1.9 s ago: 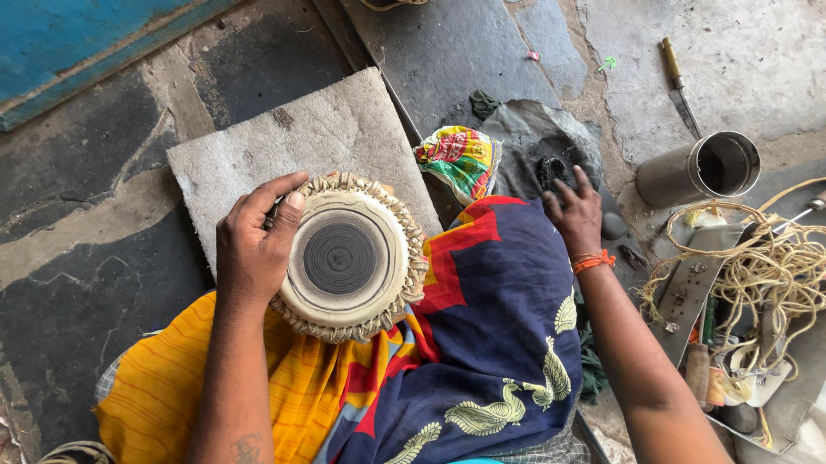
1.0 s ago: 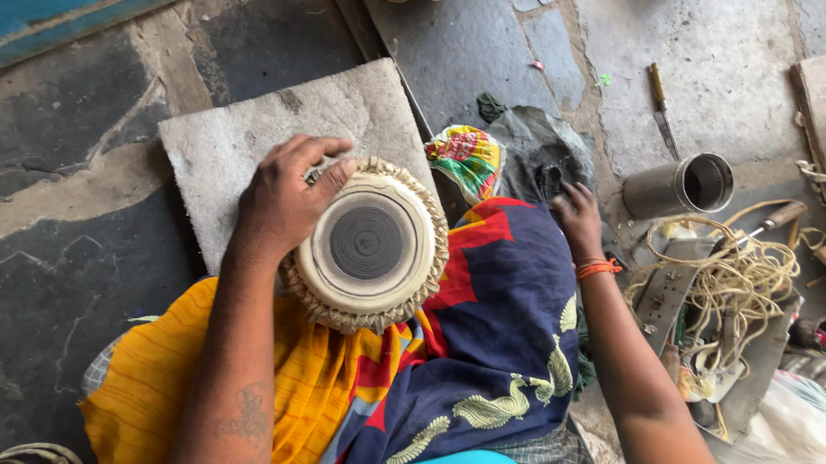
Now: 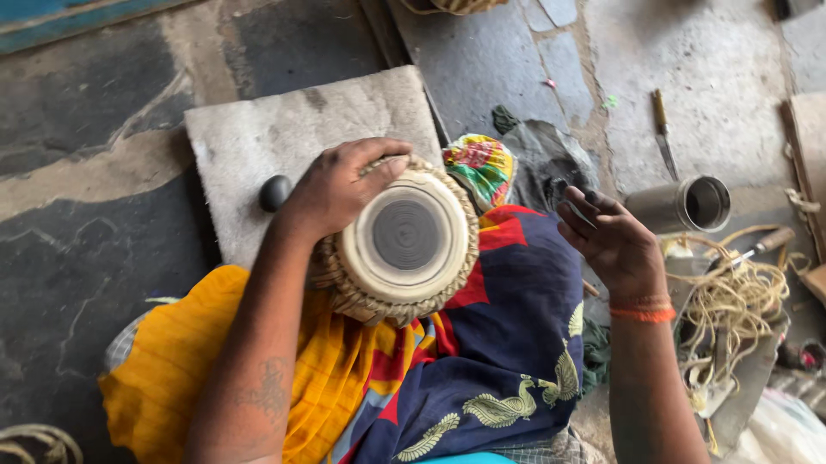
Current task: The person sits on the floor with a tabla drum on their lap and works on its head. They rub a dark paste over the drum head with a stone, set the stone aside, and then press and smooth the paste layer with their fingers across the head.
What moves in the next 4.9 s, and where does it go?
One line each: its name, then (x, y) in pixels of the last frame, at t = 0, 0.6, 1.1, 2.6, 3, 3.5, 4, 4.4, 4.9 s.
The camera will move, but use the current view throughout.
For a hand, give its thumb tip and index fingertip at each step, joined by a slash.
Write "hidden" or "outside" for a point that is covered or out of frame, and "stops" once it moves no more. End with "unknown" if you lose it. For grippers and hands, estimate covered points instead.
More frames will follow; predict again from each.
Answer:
small tabla drum with black-centred head: (398, 238) (414, 241) (417, 251) (406, 238) (393, 240) (401, 239) (402, 240) stops
left hand: (403, 165)/(404, 148) (418, 162)/(414, 146) (420, 170)/(416, 158) (391, 160)/(371, 147) (381, 170)/(376, 150) (379, 167)/(357, 156) (396, 172)/(395, 150) stops
right hand: (609, 220)/(592, 197) (569, 209)/(584, 168) (437, 305)/(423, 242) (605, 181)/(612, 181) (543, 222)/(553, 183) (613, 200)/(603, 201) (576, 173)/(584, 192) (583, 219)/(574, 190) (432, 301)/(414, 231)

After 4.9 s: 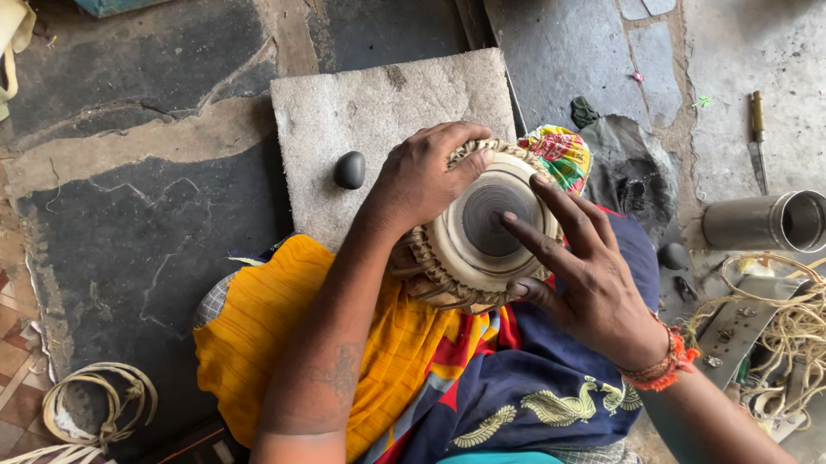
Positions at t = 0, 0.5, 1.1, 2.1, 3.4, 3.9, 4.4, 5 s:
left hand: (491, 155)/(484, 133) (499, 157)/(492, 137) (497, 156)/(489, 137) (495, 172)/(491, 137) (497, 172)/(495, 143) (489, 165)/(485, 118) (492, 163)/(498, 143) (500, 175)/(505, 150)
right hand: (514, 291)/(506, 218) (518, 287)/(503, 218) (517, 292)/(499, 225) (504, 290)/(490, 225) (511, 297)/(494, 234) (522, 288)/(514, 229) (501, 289)/(499, 229) (527, 287)/(522, 234)

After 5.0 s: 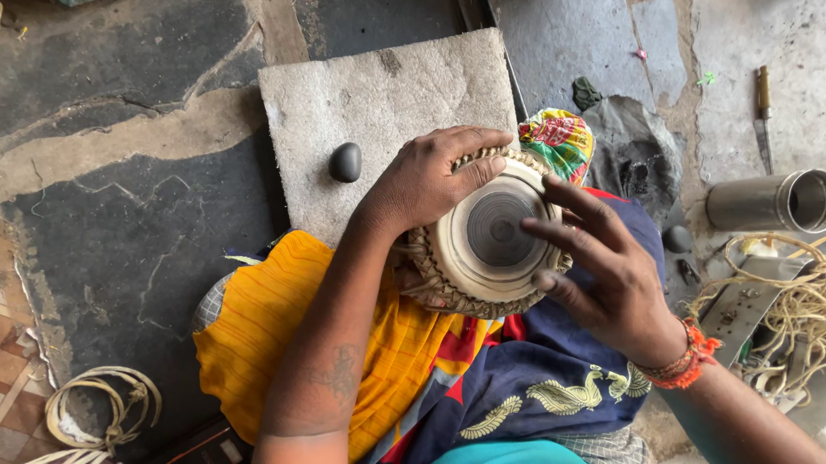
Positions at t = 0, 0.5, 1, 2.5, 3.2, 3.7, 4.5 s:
left hand: (502, 163)/(506, 136) (504, 169)/(508, 142) (501, 167)/(504, 140) (496, 148)/(488, 111) (492, 158)/(492, 136) (484, 154)/(481, 117) (473, 146)/(452, 136)
right hand: (533, 279)/(527, 225) (518, 296)/(510, 231) (508, 301)/(502, 233) (525, 278)/(520, 222) (501, 287)/(499, 226) (516, 285)/(511, 224) (513, 272)/(517, 212)

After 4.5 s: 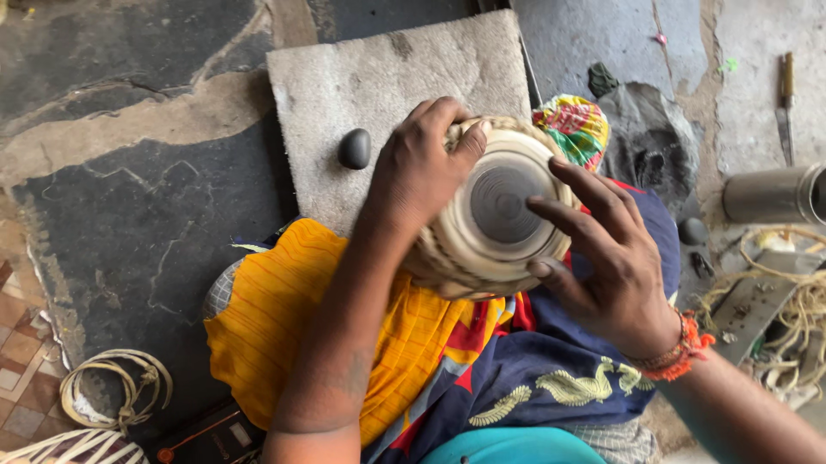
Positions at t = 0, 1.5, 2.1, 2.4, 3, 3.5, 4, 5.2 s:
left hand: (487, 131)/(466, 121) (505, 133)/(501, 103) (506, 137)/(498, 125) (482, 131)/(449, 128) (511, 147)/(509, 127) (506, 134)/(486, 126) (507, 144)/(502, 123) (500, 148)/(494, 116)
right hand: (527, 260)/(533, 199) (534, 273)/(533, 210) (513, 278)/(509, 213) (544, 273)/(541, 208) (512, 294)/(505, 223) (523, 277)/(527, 210) (520, 302)/(511, 226) (524, 300)/(516, 225)

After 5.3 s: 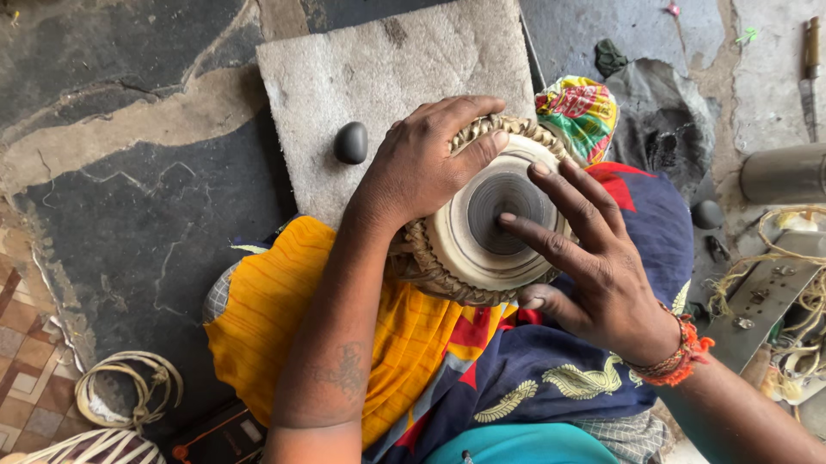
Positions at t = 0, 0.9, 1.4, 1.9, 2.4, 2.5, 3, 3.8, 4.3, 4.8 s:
small tabla drum with black-centred head: (492, 214) (485, 196) (484, 212) (489, 215) (484, 207) (484, 193) (485, 214) (486, 214) (483, 215) (489, 219)
left hand: (504, 140)/(496, 103) (469, 103)/(451, 97) (501, 131)/(500, 104) (505, 135)/(502, 107) (490, 109)/(476, 102) (462, 98)/(442, 98) (500, 129)/(496, 108) (506, 127)/(488, 108) (504, 137)/(500, 108) (508, 145)/(500, 115)
right hand: (516, 299)/(507, 221) (530, 250)/(535, 181) (528, 296)/(520, 216) (508, 293)/(497, 219) (517, 269)/(524, 196) (535, 253)/(537, 183) (522, 295)/(511, 220) (519, 273)/(514, 205) (543, 277)/(534, 207) (511, 285)/(495, 219)

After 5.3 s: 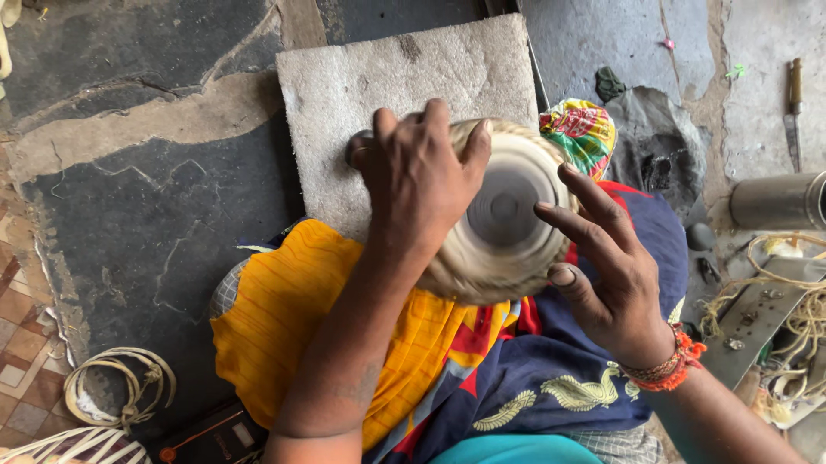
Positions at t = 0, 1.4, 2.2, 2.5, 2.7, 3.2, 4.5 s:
small tabla drum with black-centred head: (494, 211) (492, 213) (480, 200) stops
long flat metal file: hidden hidden (651, 246) (711, 166) (664, 146) (781, 237) outside
left hand: (488, 129)/(451, 128) (476, 150)/(478, 122) (558, 238)/(560, 221) (673, 258)/(654, 218) (683, 224)/(663, 213) (678, 249)/(670, 241) (688, 256)/(677, 249)
right hand: (547, 268)/(542, 206) (759, 214)/(753, 172) (658, 260)/(684, 230) (693, 257)/(765, 227) (643, 273)/(730, 232) (699, 246)/(686, 212) (723, 251)/(737, 240)

